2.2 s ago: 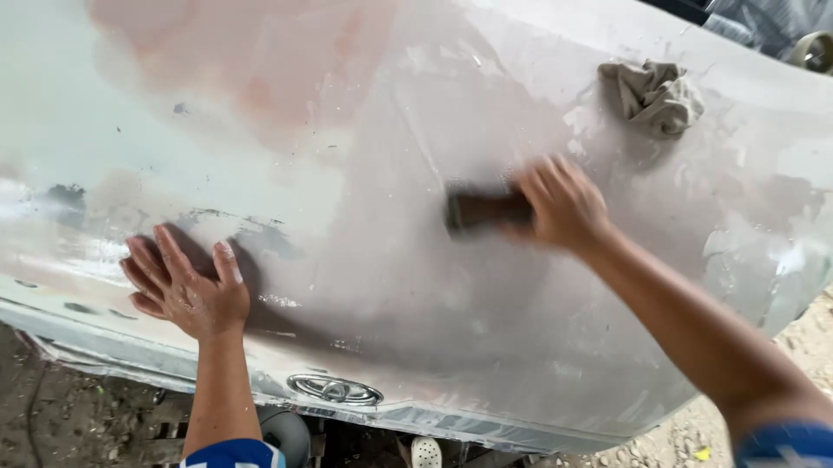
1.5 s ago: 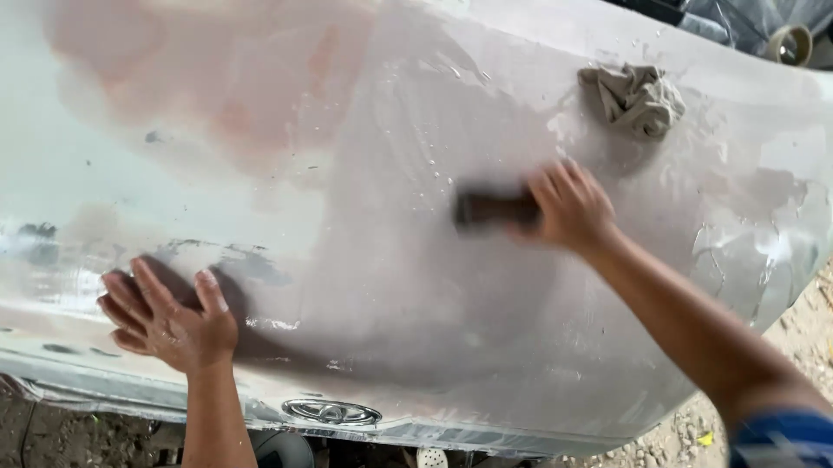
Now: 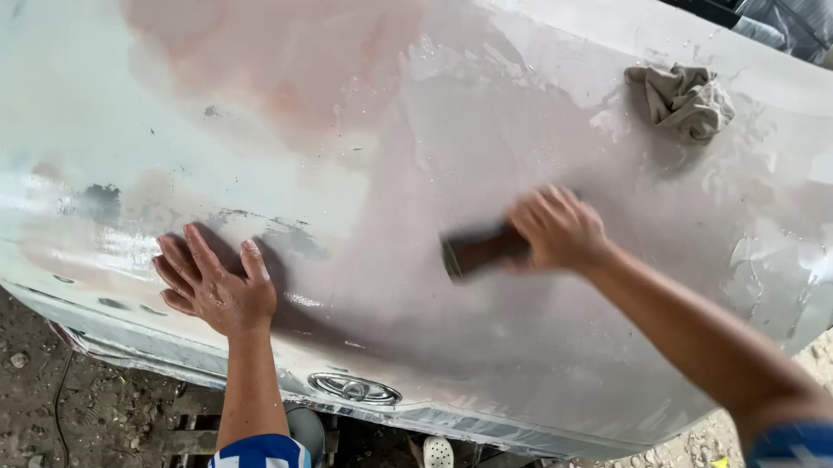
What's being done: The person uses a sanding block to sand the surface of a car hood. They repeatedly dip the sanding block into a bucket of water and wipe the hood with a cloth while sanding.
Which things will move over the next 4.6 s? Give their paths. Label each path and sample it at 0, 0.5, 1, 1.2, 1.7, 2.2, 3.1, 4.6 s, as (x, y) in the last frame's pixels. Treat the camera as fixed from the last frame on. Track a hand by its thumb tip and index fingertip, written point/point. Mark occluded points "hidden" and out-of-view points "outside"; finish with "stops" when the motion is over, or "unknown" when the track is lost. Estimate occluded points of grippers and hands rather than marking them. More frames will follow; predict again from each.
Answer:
dark sanding block: (508, 242) (520, 251) (535, 255) (510, 75) (505, 97) (488, 101) (510, 221) (522, 337)
right hand: (491, 247)/(509, 203) (501, 247)/(524, 201) (515, 253)/(550, 215) (484, 111)/(532, 86) (482, 131)/(528, 99) (466, 147)/(508, 112) (493, 234)/(517, 194) (504, 334)/(525, 301)

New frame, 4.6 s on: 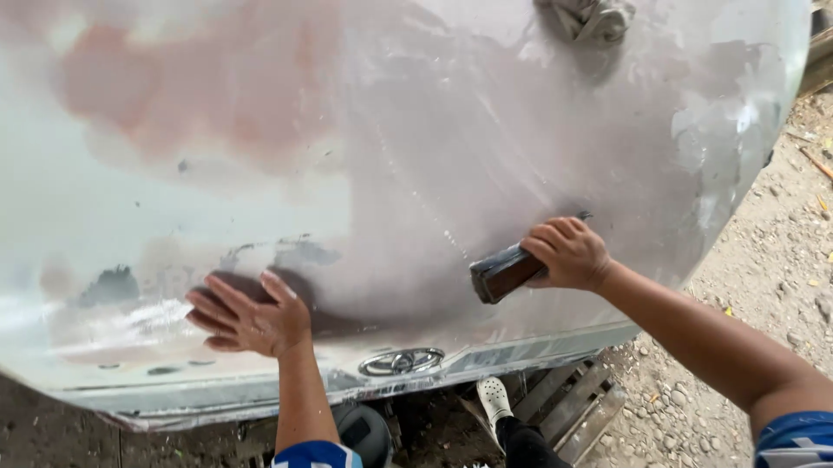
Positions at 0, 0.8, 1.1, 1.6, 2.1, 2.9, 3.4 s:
dark sanding block: (527, 260) (407, 124) (515, 203) (500, 174) (503, 150) (434, 137) (464, 167)
left hand: (261, 272)/(204, 278) (328, 252)/(266, 264) (323, 248)/(264, 258) (327, 251)/(270, 258) stops
right hand: (512, 264)/(519, 229) (402, 161)/(406, 106) (499, 220)/(491, 174) (483, 188)/(492, 138) (492, 165)/(505, 120) (441, 160)/(436, 113) (469, 185)/(470, 145)

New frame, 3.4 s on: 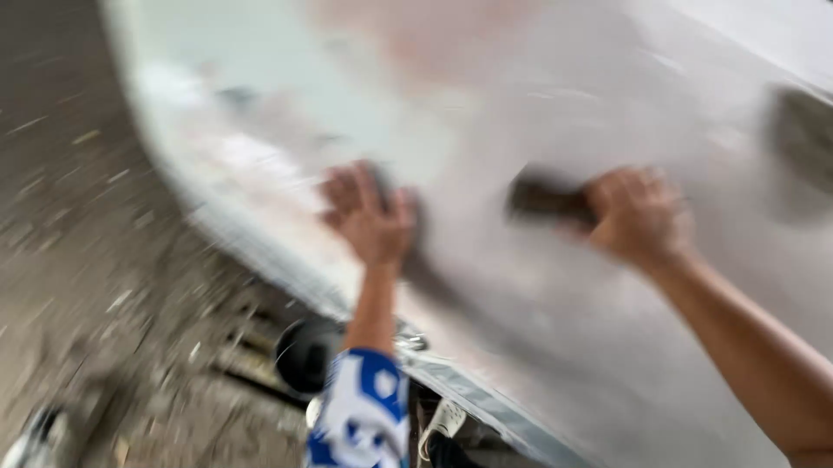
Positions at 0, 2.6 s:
left hand: (399, 190)/(354, 162) outside
right hand: (566, 224)/(597, 189) (345, 277)/(340, 232)

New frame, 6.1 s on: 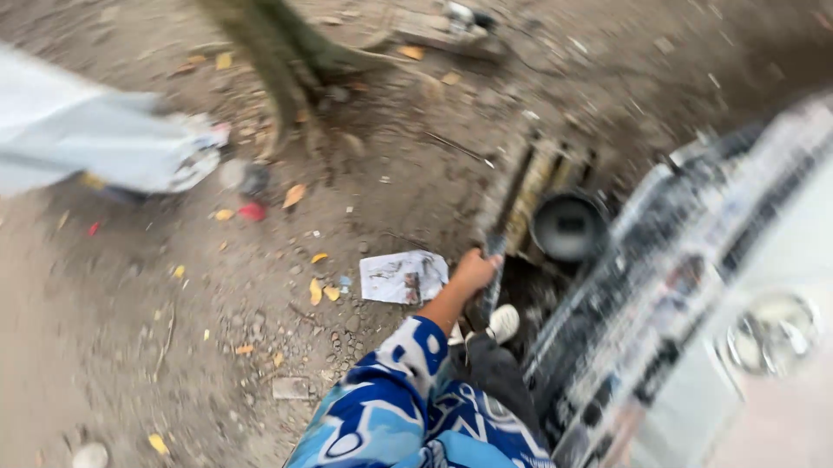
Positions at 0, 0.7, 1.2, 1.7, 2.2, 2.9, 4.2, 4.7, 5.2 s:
dark sanding block: (492, 277) (540, 275) (524, 259) (544, 244) (509, 243) hidden outside outside outside
crumpled gray cloth: hidden (701, 296) (550, 242) (534, 255) (519, 267) (817, 366) outside outside outside
left hand: (500, 258)/(484, 258) (560, 250)/(558, 253) (542, 235)/(538, 238) (559, 218)/(551, 216) (529, 223)/(524, 221) (717, 372)/(740, 360) outside outside outside

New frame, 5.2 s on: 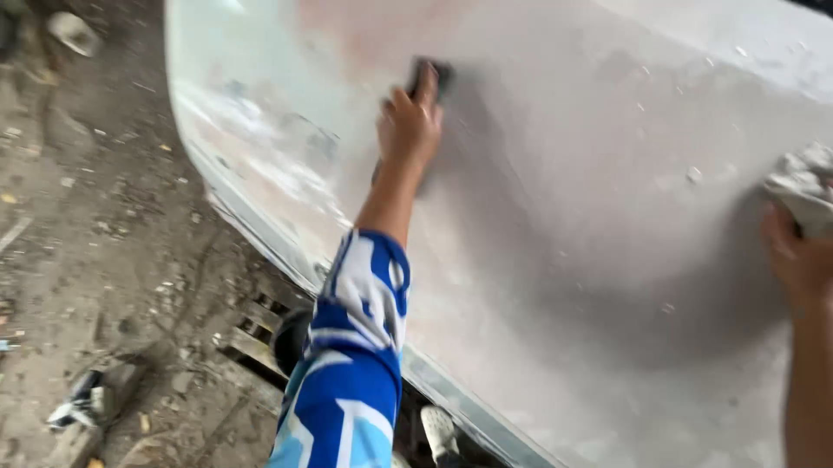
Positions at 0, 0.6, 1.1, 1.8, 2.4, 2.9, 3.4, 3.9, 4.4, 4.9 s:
dark sanding block: (415, 117) (496, 160) (599, 192) (584, 166) (545, 146) (559, 142) (581, 162) (592, 178) (598, 209) (590, 216)
crumpled gray cloth: (804, 185) (811, 204) (620, 105) (763, 112) stops
left hand: (455, 137)/(448, 99) (512, 150)/(499, 105) (584, 154)/(560, 113) (544, 273)/(516, 217) (426, 216)/(383, 184) (423, 231)/(380, 204) stops
right hand: (775, 219)/(810, 202) (770, 233)/(820, 208) (623, 96)/(666, 64) (570, 192)/(598, 136) (528, 183)/(531, 133) (544, 176)/(552, 122) (566, 190)/(572, 134) (571, 200)/(582, 144) (576, 223)/(589, 170) (569, 230)/(576, 174)

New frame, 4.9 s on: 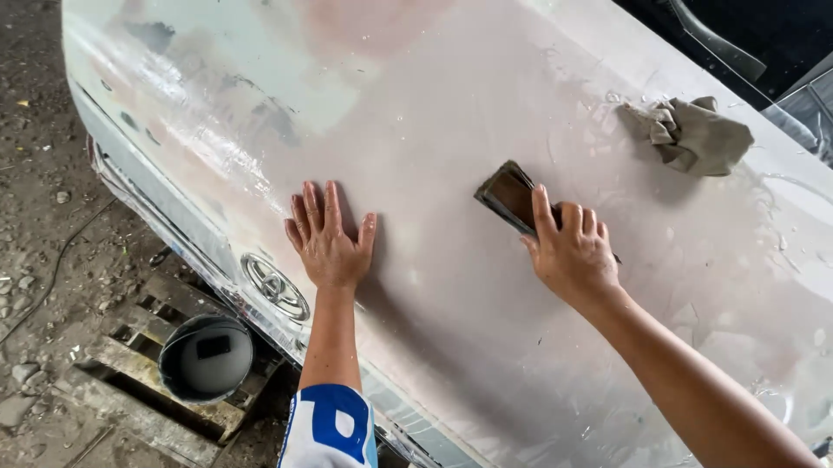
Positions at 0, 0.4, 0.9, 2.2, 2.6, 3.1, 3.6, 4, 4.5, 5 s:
dark sanding block: (539, 217) (525, 170) (520, 197) (512, 73) (513, 103) (528, 89) (528, 79) (504, 193) (505, 213) (510, 216)
right hand: (523, 227)/(537, 173) (513, 192)/(531, 138) (509, 213)/(519, 159) (493, 100)/(516, 49) (496, 129)/(514, 77) (507, 114)/(531, 63) (511, 107)/(529, 56) (494, 201)/(501, 148) (496, 222)/(495, 175) (501, 224)/(495, 177)

